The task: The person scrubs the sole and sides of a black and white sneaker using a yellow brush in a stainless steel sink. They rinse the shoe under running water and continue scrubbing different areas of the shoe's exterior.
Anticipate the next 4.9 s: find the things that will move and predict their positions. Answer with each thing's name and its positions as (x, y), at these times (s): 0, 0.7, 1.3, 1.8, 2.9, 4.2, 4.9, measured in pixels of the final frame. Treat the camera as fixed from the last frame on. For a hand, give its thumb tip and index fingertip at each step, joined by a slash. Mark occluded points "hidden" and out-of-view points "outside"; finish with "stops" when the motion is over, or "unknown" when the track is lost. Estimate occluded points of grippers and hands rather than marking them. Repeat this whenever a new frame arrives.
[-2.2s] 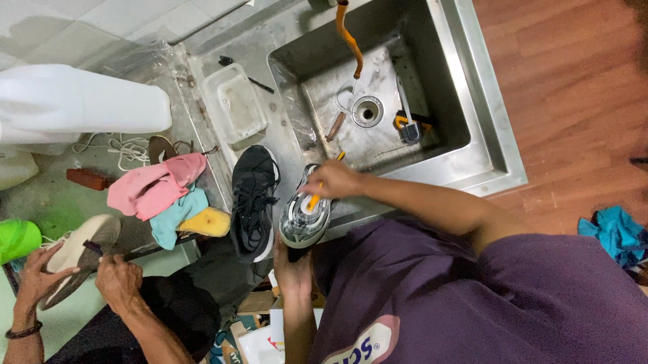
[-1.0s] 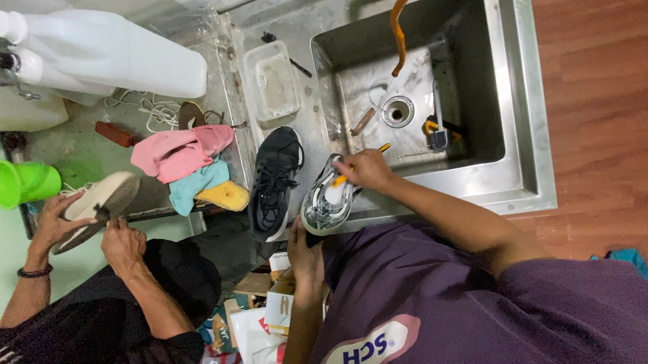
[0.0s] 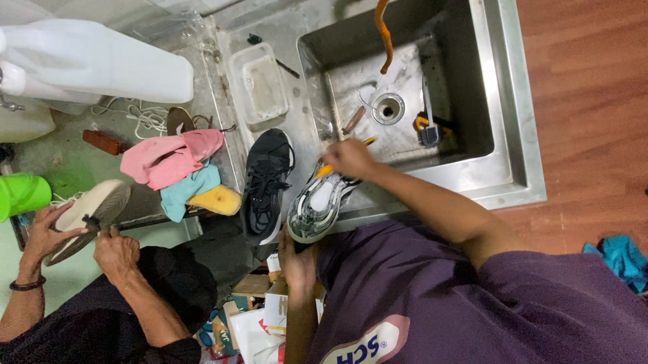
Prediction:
yellow scrub brush: (337, 163) (331, 163) (406, 127) (384, 82) (370, 96) (340, 163) (348, 151)
left hand: (286, 230)/(288, 224) (281, 239)/(273, 229) (279, 250)/(283, 240) unknown
right hand: (324, 159)/(337, 164) (317, 158)/(327, 163) (400, 126)/(406, 127) (384, 76)/(379, 76) (369, 97)/(376, 95) (327, 160)/(347, 165) (333, 155)/(353, 158)

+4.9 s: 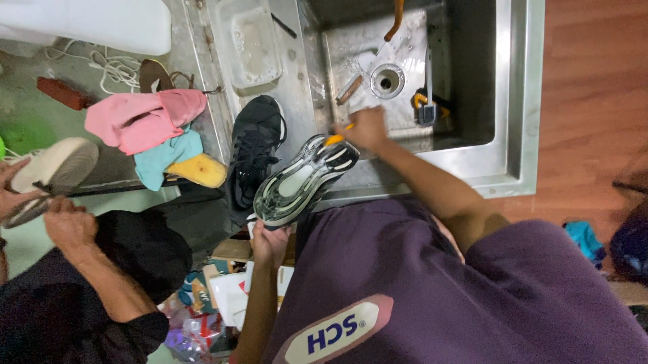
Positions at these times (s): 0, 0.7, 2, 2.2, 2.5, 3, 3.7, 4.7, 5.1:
yellow scrub brush: (342, 132) (350, 141) (348, 155) (344, 154) (352, 148) (340, 158) (347, 168) (352, 163) (365, 153)
left hand: (255, 220)/(267, 208) (258, 223)/(269, 207) (262, 218)/(270, 208) (264, 221)/(271, 211) (266, 219)/(272, 210) (255, 221)/(267, 213) (267, 228)/(285, 211) (262, 226)/(276, 216) (256, 227)/(273, 220)
right hand: (327, 137)/(347, 140) (333, 134)/(353, 140) (336, 146)/(354, 151) (333, 149)/(352, 154) (339, 145)/(356, 151) (328, 152)/(346, 158) (340, 155)/(356, 169) (340, 158)/(357, 164) (351, 151)/(368, 158)

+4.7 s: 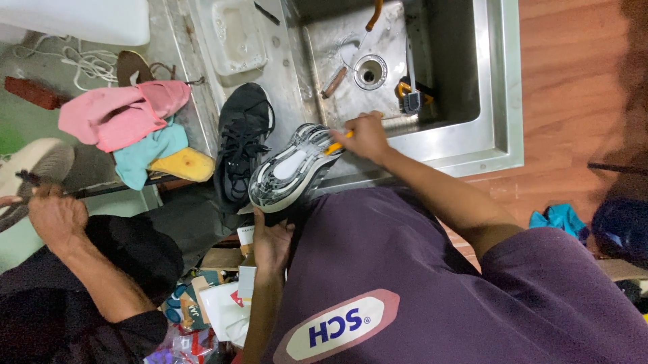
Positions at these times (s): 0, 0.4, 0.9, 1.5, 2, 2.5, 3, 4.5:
yellow scrub brush: (344, 140) (356, 129) (354, 116) (353, 115) (341, 125) (336, 123) (328, 126) (311, 120)
left hand: (254, 206)/(269, 197) (248, 207)/(266, 202) (242, 209)/(262, 206) (242, 214)/(263, 207) (246, 214)/(265, 204) (260, 206)/(268, 191) (270, 187)/(271, 179) (258, 201)/(266, 191)
right hand: (331, 134)/(349, 140) (343, 128)/(360, 135) (343, 120)/(360, 123) (339, 113)/(356, 115) (324, 127)/(343, 129) (327, 124)/(344, 126) (307, 124)/(325, 132) (301, 112)/(315, 112)

